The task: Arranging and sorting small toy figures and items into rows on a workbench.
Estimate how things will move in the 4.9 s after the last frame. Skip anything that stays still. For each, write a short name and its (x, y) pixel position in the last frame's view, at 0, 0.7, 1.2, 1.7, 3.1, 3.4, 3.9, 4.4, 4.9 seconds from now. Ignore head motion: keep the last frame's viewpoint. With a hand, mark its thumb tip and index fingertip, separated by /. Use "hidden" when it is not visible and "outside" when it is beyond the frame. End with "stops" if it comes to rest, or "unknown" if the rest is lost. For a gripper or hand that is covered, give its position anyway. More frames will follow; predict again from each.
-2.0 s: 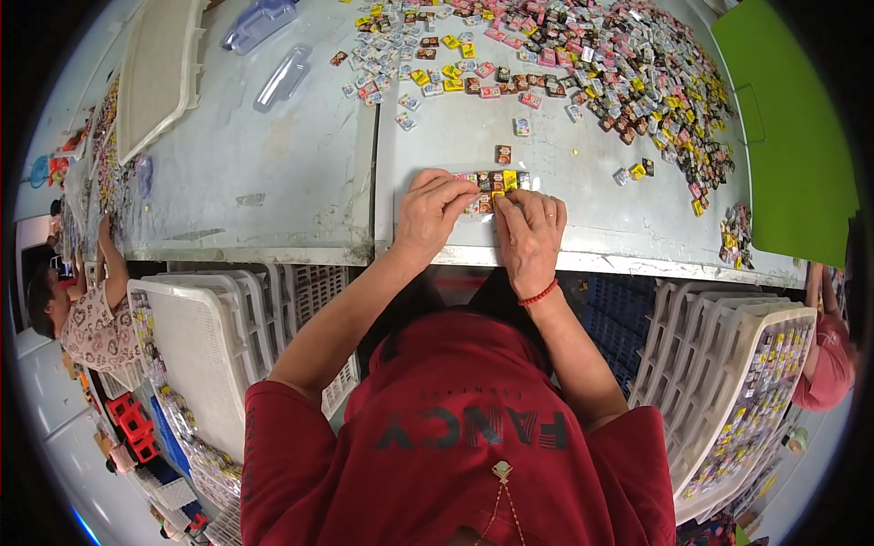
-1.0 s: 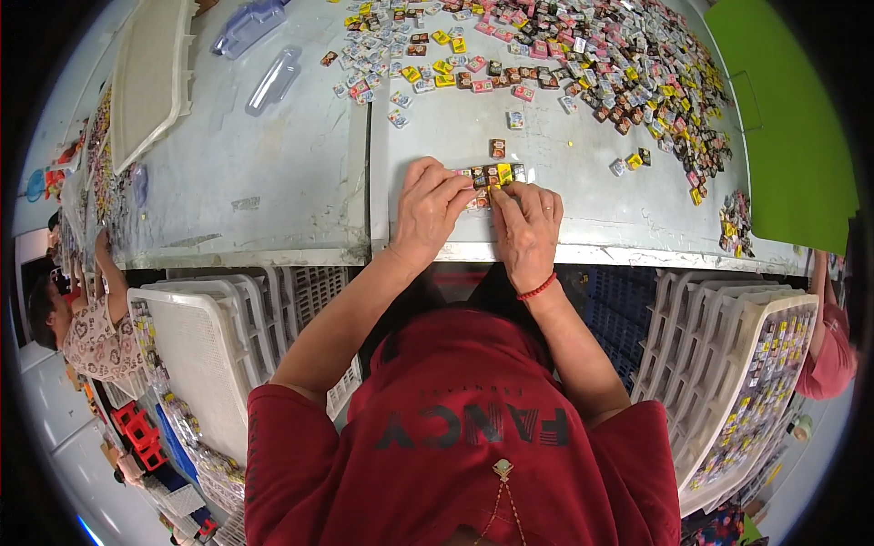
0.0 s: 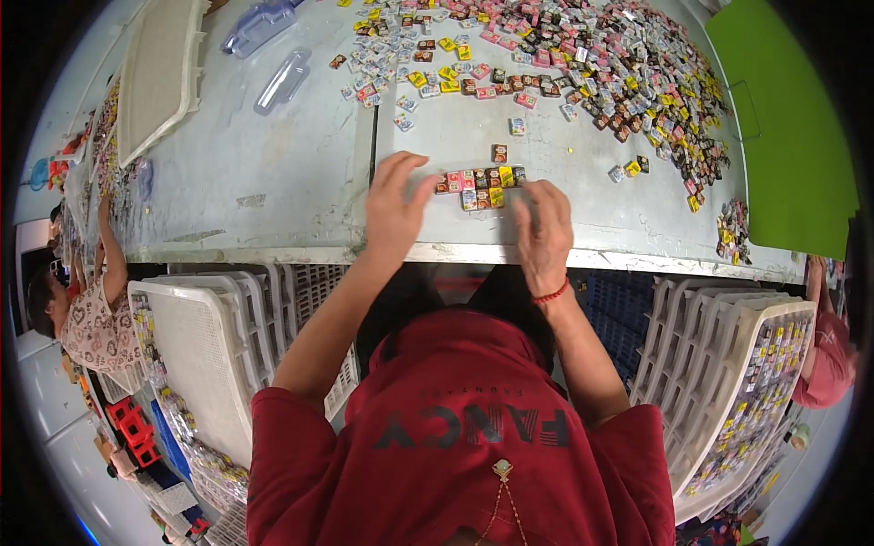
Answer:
clear T-shaped blister tray of mini packets: (479, 186) (324, 178) (305, 163) stops
clear T-shaped blister tray: hidden hidden (295, 75) (290, 75) (493, 185) stops
brown mini packet: (498, 153) (498, 153) (498, 153) (498, 153) (493, 136) (505, 130) (504, 125) (503, 120) hidden
black mini packet: hidden hidden hidden hidden (541, 102) (539, 102) (543, 102) (548, 117) (548, 121)
pink mini packet: (526, 100) (526, 100) (526, 100) (526, 100) (526, 100) (526, 100) (526, 100) (526, 100) (536, 117)
left hand: (439, 182)/(425, 163) (294, 166)/(289, 156) (308, 89)/(304, 84) (291, 76)/(286, 80) (497, 159)/(500, 132) (504, 152)/(512, 114) (520, 142)/(521, 105) (501, 166)/(503, 114) (505, 133)/(510, 104)
right hand: (518, 199)/(526, 184) (378, 178)/(380, 159) (343, 184)/(347, 146) (361, 218)/(350, 186) (553, 125)/(546, 104) (559, 114)/(556, 95) (556, 115)/(553, 101) (555, 126)/(552, 110) (543, 142)/(540, 124)

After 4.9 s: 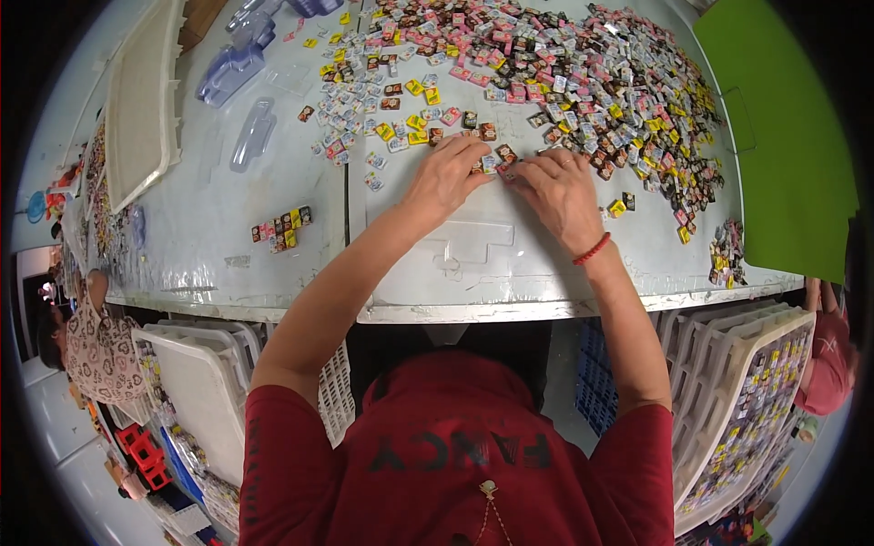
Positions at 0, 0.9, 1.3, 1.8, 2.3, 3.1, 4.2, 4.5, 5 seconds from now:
white and blue mini packet: (489, 162) (501, 168) (506, 171) (497, 169) (499, 169) hidden (505, 171) (508, 179) (506, 159)
brown mini packet: (505, 153) (513, 158) (528, 167) (553, 174) stops
black mini packet: (527, 162) (526, 170) (530, 170) (524, 169) (524, 169) (536, 173) (537, 181) stops
pink mini packet: (508, 173) (535, 194) (555, 171) (578, 178) stops
white and blue mini packet: (600, 216) (600, 216) (600, 216) (600, 216) (590, 215) hidden (565, 187) stops
yellow mini packet: (617, 208) (617, 208) (617, 208) (617, 208) (617, 208) (617, 208) (586, 198) stops
left hand: (482, 179)/(485, 149) (507, 171)/(510, 152) (505, 194)/(511, 159) (490, 190)/(497, 156) (494, 187)/(500, 154) (542, 189)/(553, 158) (502, 195)/(508, 157) (504, 203)/(513, 165) (489, 187)/(492, 162)
right hand: (521, 187)/(518, 169) (528, 200)/(533, 192) (545, 180)/(553, 173) (612, 217)/(624, 204) (588, 221)/(597, 205) (570, 187)/(581, 170) (589, 209)/(604, 197) (591, 210)/(603, 184) (589, 205)/(592, 187)

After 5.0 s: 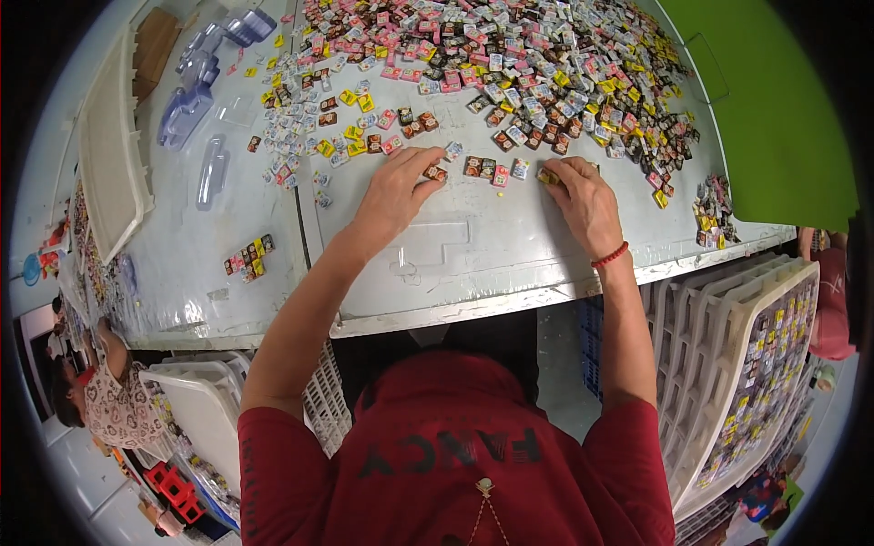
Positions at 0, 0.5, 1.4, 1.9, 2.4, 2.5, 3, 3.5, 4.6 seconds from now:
brown mini packet: (436, 173) (421, 171) (450, 165) hidden hidden hidden hidden hidden (407, 267)
white and blue mini packet: (452, 152) (452, 152) (464, 163) (470, 173) (475, 168) (465, 174) hidden hidden (391, 232)
brown mini packet: (472, 167) (472, 167) (481, 166) (482, 174) (478, 174) (466, 182) (396, 236) (408, 233) (408, 233)
black mini packet: (486, 168) (486, 168) (493, 169) (496, 171) (499, 166) (489, 175) (414, 226) (422, 231) (422, 231)
pink mini packet: (500, 176) (500, 176) (507, 176) (509, 176) (510, 172) (502, 181) (428, 229) (435, 231) (435, 231)
white and blue mini packet: (520, 168) (520, 168) (520, 170) hidden hidden hidden hidden hidden (425, 249)
yellow mini packet: (545, 176) (552, 177) (535, 169) hidden hidden hidden hidden hidden (427, 250)
left hand: (439, 183)/(438, 157) (430, 184)/(422, 165) (467, 183)/(468, 149) (477, 189)/(484, 156) (482, 178)/(490, 156) (473, 185)/(480, 164) (402, 244)/(403, 222) (402, 250)/(405, 221) (416, 278)/(396, 238)
right hand: (549, 183)/(550, 164) (551, 187)/(556, 165) (528, 184)/(535, 153) (518, 188)/(517, 159) (519, 180)/(513, 157) (513, 185)/(507, 163) (444, 238)/(435, 218) (449, 256)/(449, 222) (448, 280)/(464, 235)

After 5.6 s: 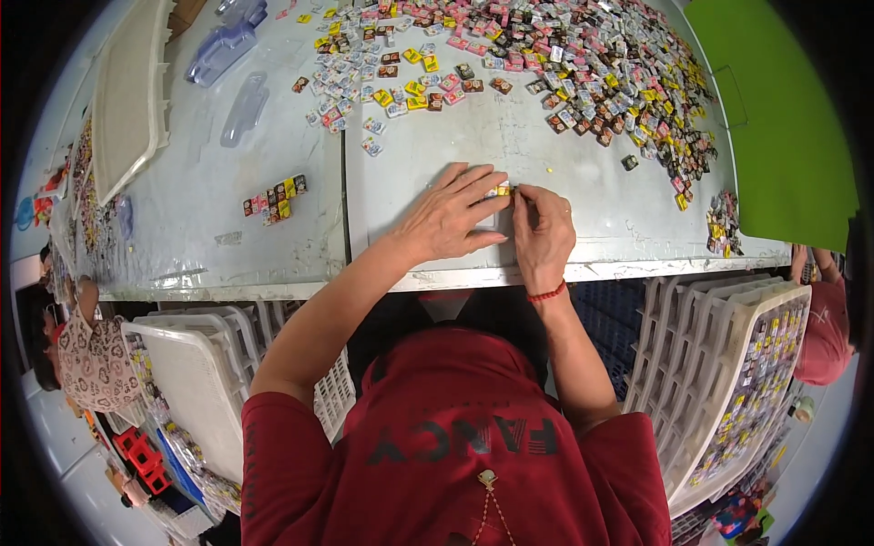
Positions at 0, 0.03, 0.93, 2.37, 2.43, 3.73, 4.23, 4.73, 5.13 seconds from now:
yellow mini packet: hidden hidden hidden hidden hidden (429, 115) (423, 113) (435, 106) (451, 95)
brown mini packet: hidden hidden hidden hidden hidden (440, 104) (440, 102) (445, 102) (463, 91)
left hand: (499, 238)/(506, 201) (499, 238)/(505, 201) (497, 233)/(497, 196) (501, 215)/(496, 155) (493, 192)/(484, 140) (427, 124)/(428, 107) (428, 129)/(421, 107) (444, 116)/(440, 97) (461, 100)/(458, 84)
right hand: (523, 197)/(527, 185) (522, 197)/(526, 186) (526, 201)/(534, 182) (517, 190)/(521, 175) (522, 188)/(525, 174) (461, 110)/(456, 96) (474, 112)/(472, 92) (480, 121)/(478, 102) (476, 111)/(477, 100)

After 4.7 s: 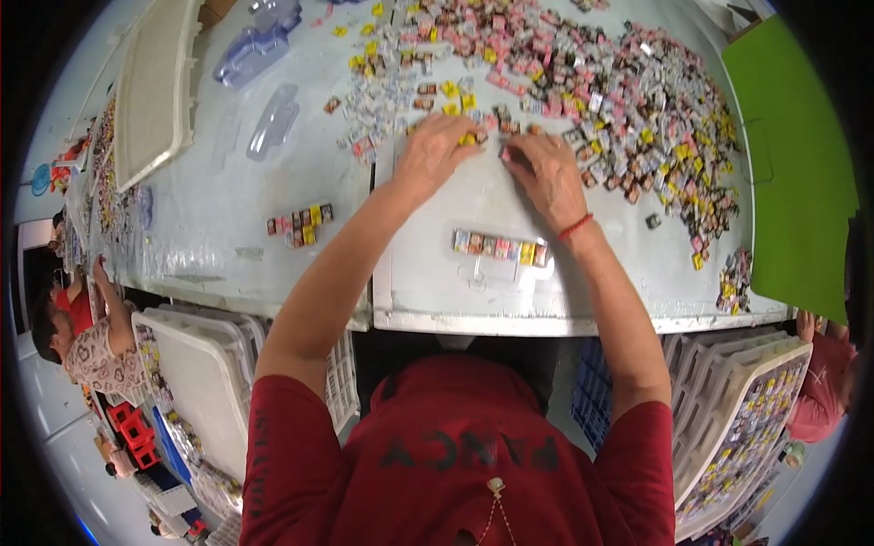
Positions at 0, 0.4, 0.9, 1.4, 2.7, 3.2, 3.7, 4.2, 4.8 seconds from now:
clear T-shaped blister tray: (500, 254) (500, 254) (500, 254) (500, 254) (500, 254) (510, 250) (438, 238) (306, 216) (303, 221)
yellow mini packet: (468, 139) (485, 128) (486, 135) (497, 130) (491, 254) (500, 255) (436, 244) (306, 227) hidden
brown mini packet: (479, 135) (498, 125) (502, 133) (507, 124) (502, 256) hidden hidden hidden hidden
pink mini packet: (507, 156) (506, 145) (520, 155) (520, 152) (513, 257) hidden hidden hidden hidden
left hand: (476, 150)/(475, 131) (495, 135)/(493, 118) (490, 150)/(484, 126) (509, 137)/(502, 125) (484, 285)/(489, 266) (459, 231)/(454, 217) (385, 219)/(394, 214) (270, 216)/(274, 212) (338, 105)/(336, 103)
right hand: (512, 159)/(513, 140) (509, 149)/(511, 137) (523, 162)/(526, 153) (524, 157)/(528, 146) (515, 270)/(516, 261) (561, 243)/(569, 230) (503, 220)/(505, 204) (346, 194)/(353, 178) (408, 265)/(402, 255)

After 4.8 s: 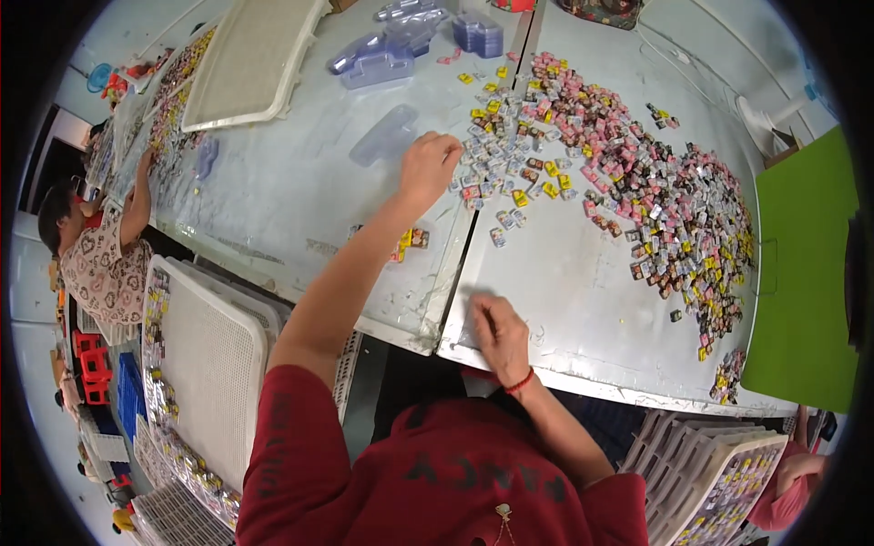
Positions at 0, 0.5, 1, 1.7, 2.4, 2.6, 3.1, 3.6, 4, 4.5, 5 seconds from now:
thin stack of clear blister trays: (384, 135) (384, 135) (384, 135) (384, 135) (384, 135) (449, 161) (447, 159) (441, 160) (440, 160) (427, 163) (427, 163)
thick bluish stack of blister trays: (376, 67) (376, 67) (378, 67) (381, 85) (392, 136) stops
clear empty blister tray: hidden hidden hidden hidden hidden hidden hidden hidden hidden (492, 207) (546, 311)
left hand: (454, 152)/(451, 149) (428, 104)/(417, 88) (405, 99)/(386, 68) (414, 104)/(394, 69) (442, 168)/(423, 123) (455, 194)/(441, 176) (444, 194)/(442, 185) (426, 164)/(424, 165) (436, 182)/(426, 181) (485, 217)/(484, 211) (587, 250)/(596, 216)
right hand: (478, 312)/(476, 302) (480, 320)/(476, 311) (487, 328)/(482, 316) (486, 320)/(482, 310) (485, 309)/(482, 301) (481, 307)/(478, 298) (463, 226)/(474, 193) (484, 214)/(500, 188) (492, 255)/(495, 240) (549, 301)/(549, 288) (625, 247)/(635, 226)

